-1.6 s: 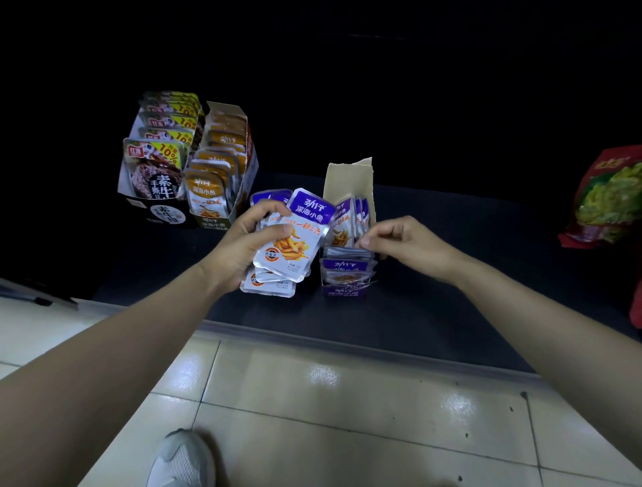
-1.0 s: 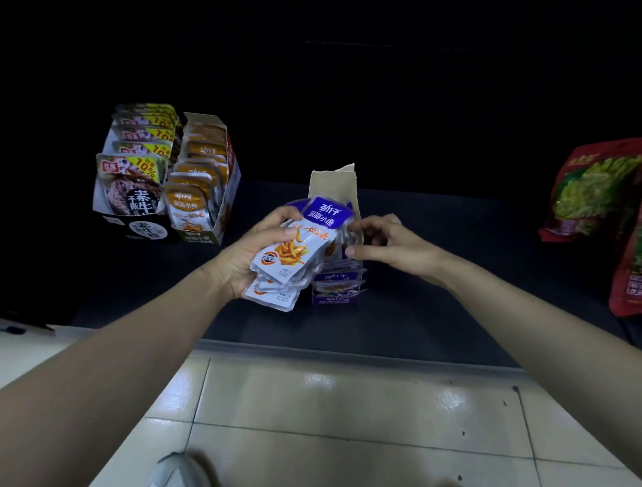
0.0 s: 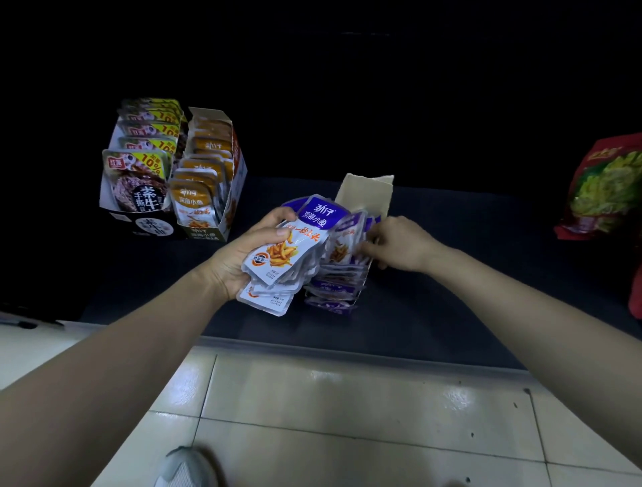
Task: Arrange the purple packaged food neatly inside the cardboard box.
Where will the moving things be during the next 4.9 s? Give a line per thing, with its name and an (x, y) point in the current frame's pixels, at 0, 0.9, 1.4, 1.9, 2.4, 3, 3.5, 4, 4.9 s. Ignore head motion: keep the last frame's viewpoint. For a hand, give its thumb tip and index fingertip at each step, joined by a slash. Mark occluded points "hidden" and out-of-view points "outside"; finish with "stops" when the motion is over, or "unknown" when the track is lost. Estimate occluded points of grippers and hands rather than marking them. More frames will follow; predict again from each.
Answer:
large stack of purple snack packets: (289, 252) (291, 253) (296, 253) (284, 208) (292, 210) (290, 208) (297, 213) stops
small bunch of purple snack packets: (348, 239) (348, 239) (348, 239) (348, 239) (348, 239) (316, 221) (326, 223) stops
left hand: (290, 239)/(295, 221) (294, 242)/(300, 223) (298, 243)/(307, 223) (287, 199)/(289, 177) (296, 202)/(298, 178) (299, 198)/(297, 177) (304, 205)/(307, 183) (301, 206)/(302, 186) (302, 206)/(301, 185)
right hand: (356, 246)/(367, 253) (368, 259)/(358, 223) (350, 267)/(345, 237) (379, 228)/(365, 223) (375, 248)/(384, 203) (350, 249)/(353, 225) (341, 248)/(361, 232) (325, 248)/(344, 241) (333, 238)/(347, 240)

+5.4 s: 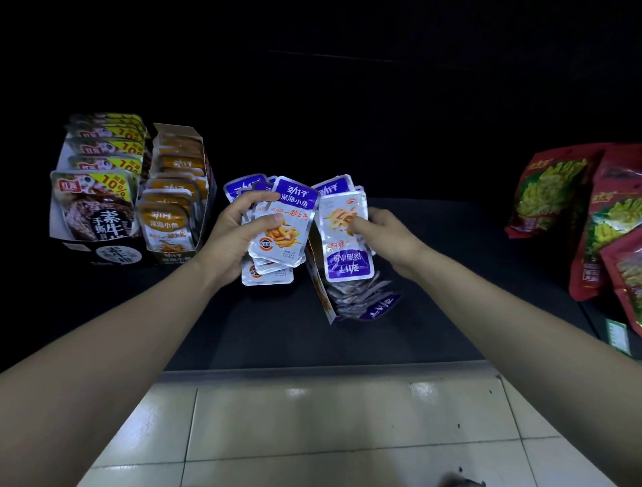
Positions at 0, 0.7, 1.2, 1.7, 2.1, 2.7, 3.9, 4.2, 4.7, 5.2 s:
large stack of purple snack packets: (276, 229) (272, 224) (283, 230) (296, 230) (335, 223) (347, 197) (336, 214) (339, 214) (338, 214) (332, 215)
small bunch of purple snack packets: (344, 230) (338, 234) (341, 272) (348, 275) stops
left hand: (282, 218)/(279, 197) (276, 212)/(273, 191) (289, 219)/(285, 196) (303, 221)/(300, 198) (349, 218)/(351, 184) (351, 210)/(343, 171) (332, 235)/(319, 186) (337, 234)/(326, 182) (329, 233)/(323, 183) (326, 228)/(314, 191)
right hand: (347, 224)/(341, 222) (351, 250)/(337, 226) (380, 274)/(347, 254) (376, 242)/(365, 240) (352, 211)/(334, 206) (358, 208)/(349, 189) (344, 233)/(345, 203) (348, 235)/(348, 194) (350, 230)/(346, 197) (335, 225)/(332, 207)

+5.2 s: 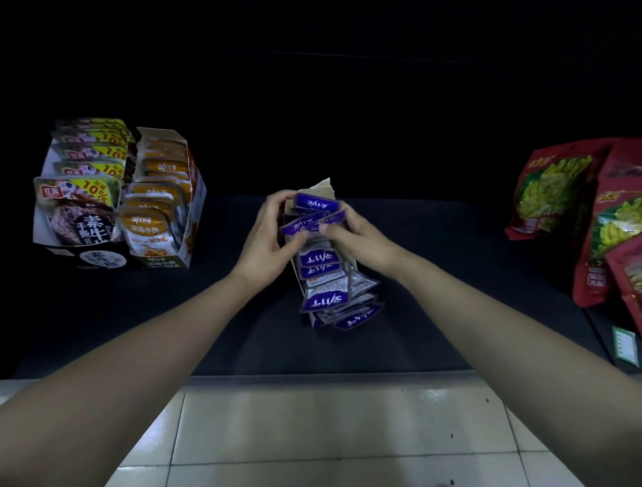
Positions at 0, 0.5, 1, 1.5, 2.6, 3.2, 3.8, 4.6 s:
large stack of purple snack packets: (314, 218) (314, 219) (315, 217) (315, 214) (315, 202) (315, 200) (318, 201) (317, 192)
purple and white snack packet: hidden hidden (317, 265) (320, 247) (316, 230) (306, 224) (316, 226) (304, 227)
purple and white snack packet: hidden hidden hidden (348, 287) (348, 287) (327, 236) (349, 240) (333, 217)
left hand: (308, 231)/(295, 194) (315, 232)/(301, 195) (315, 227)/(301, 196) (312, 228)/(301, 197) (316, 232)/(300, 180) stops
right hand: (317, 229)/(315, 209) (317, 230)/(319, 209) (339, 281)/(330, 254) (338, 235)/(334, 235) (340, 231)/(345, 222) (352, 217)/(348, 220) (364, 243)/(356, 225) (337, 234)/(345, 232)

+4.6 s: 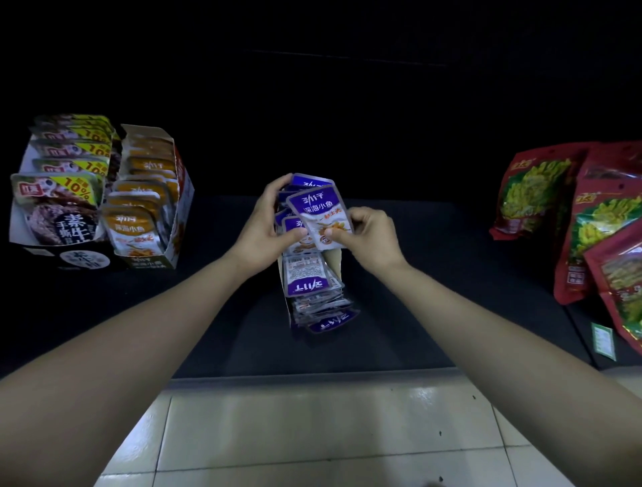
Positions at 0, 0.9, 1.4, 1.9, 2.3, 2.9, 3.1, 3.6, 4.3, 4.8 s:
purple and white snack packet: (322, 217) (305, 228) (296, 221) (294, 223) (290, 221) hidden hidden hidden hidden hidden
purple and white snack packet: (306, 275) (306, 275) (313, 240) (307, 237) (309, 234) (289, 224) (283, 225) (296, 218) (295, 223) (287, 224)
purple and white snack packet: hidden hidden (313, 275) (313, 275) (310, 272) (308, 241) (314, 236) (320, 229) (340, 253) (323, 232)
left hand: (305, 232)/(289, 179) (312, 234)/(287, 176) (313, 239)/(291, 176) (315, 244)/(293, 179) (307, 240)/(289, 179) (285, 231)/(284, 204) (281, 229)/(286, 209) (304, 236)/(298, 225) (294, 225)/(296, 223) (304, 238)/(298, 222)
right hand: (327, 234)/(334, 232) (326, 272)/(333, 254) (332, 228)/(329, 234) (328, 224)/(331, 221) (336, 283)/(327, 274) (329, 231)/(330, 236) (337, 215)/(337, 221) (351, 227)/(354, 227) (356, 240)/(343, 231) (324, 248)/(319, 228)

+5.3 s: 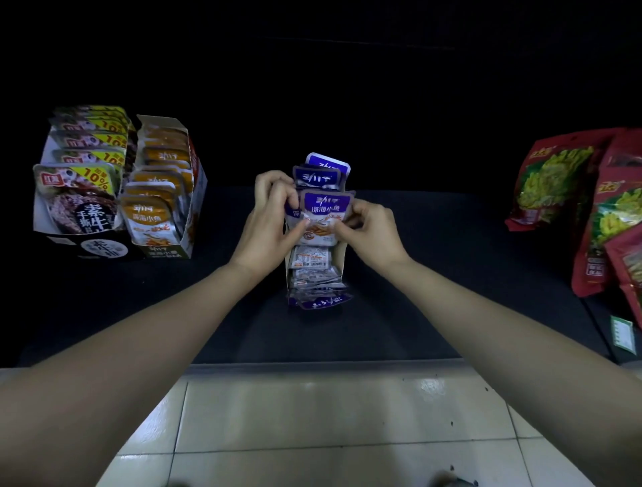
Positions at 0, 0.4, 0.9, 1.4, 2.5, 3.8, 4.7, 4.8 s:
purple and white snack packet: (324, 217) (321, 217) (319, 218) (307, 200) (311, 219) hidden hidden hidden
purple and white snack packet: (311, 259) (311, 259) (310, 261) (328, 223) (369, 193) (315, 234) hidden hidden
pair of purple snack packets: hidden hidden hidden hidden (314, 272) (316, 271) (328, 232) (331, 228)
left hand: (308, 216)/(292, 205) (311, 232)/(326, 218) (308, 230)/(318, 219) (320, 239)/(310, 223) (301, 231)/(313, 218) (303, 236)/(311, 222) (313, 235)/(315, 229) (315, 240)/(311, 231)
right hand: (332, 224)/(332, 217) (340, 216)/(365, 215) (325, 261)/(318, 254) (362, 209)/(363, 213) (371, 219)/(368, 195) (333, 275)/(319, 263) (338, 228)/(344, 226) (342, 221)/(347, 219)

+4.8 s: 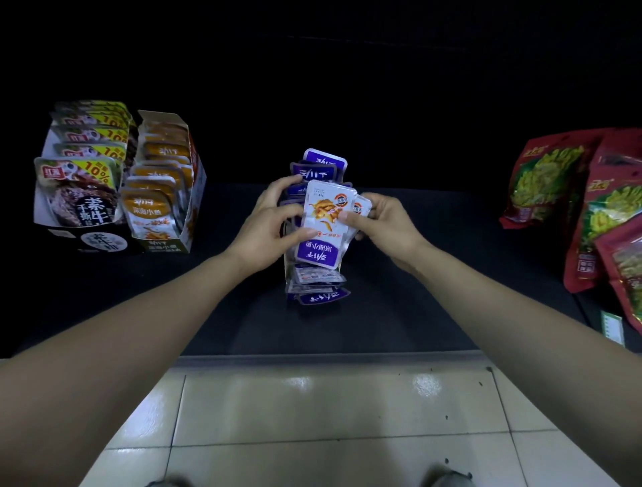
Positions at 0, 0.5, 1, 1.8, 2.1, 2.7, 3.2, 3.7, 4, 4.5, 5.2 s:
pair of purple snack packets: (329, 223) (336, 228) (335, 236) (336, 207) (318, 221) (314, 231) (313, 216) hidden hidden hidden hidden
purple and white snack packet: hidden hidden hidden hidden hidden (313, 271) (316, 251) (325, 229) (326, 224) (321, 217) (320, 219)
purple and white snack packet: hidden hidden hidden hidden hidden hidden (328, 238) (358, 212) (362, 224) (367, 215) (365, 222)
left hand: (314, 234)/(309, 225) (311, 228)/(310, 220) (312, 230)/(309, 219) (292, 213)/(307, 216) (314, 227)/(314, 200) (302, 225)/(306, 210) (296, 227)/(312, 229) (314, 239)/(308, 229) (314, 233)/(308, 225) (314, 231)/(306, 218) (315, 231)/(299, 225)
right hand: (340, 216)/(345, 214) (338, 208)/(339, 215) (328, 232)/(328, 209) (343, 217)/(345, 195) (324, 231)/(325, 218) (330, 235)/(347, 230) (334, 247)/(335, 249) (358, 208)/(362, 212) (359, 203)/(353, 212) (367, 192)/(368, 198) (361, 239)/(356, 222)

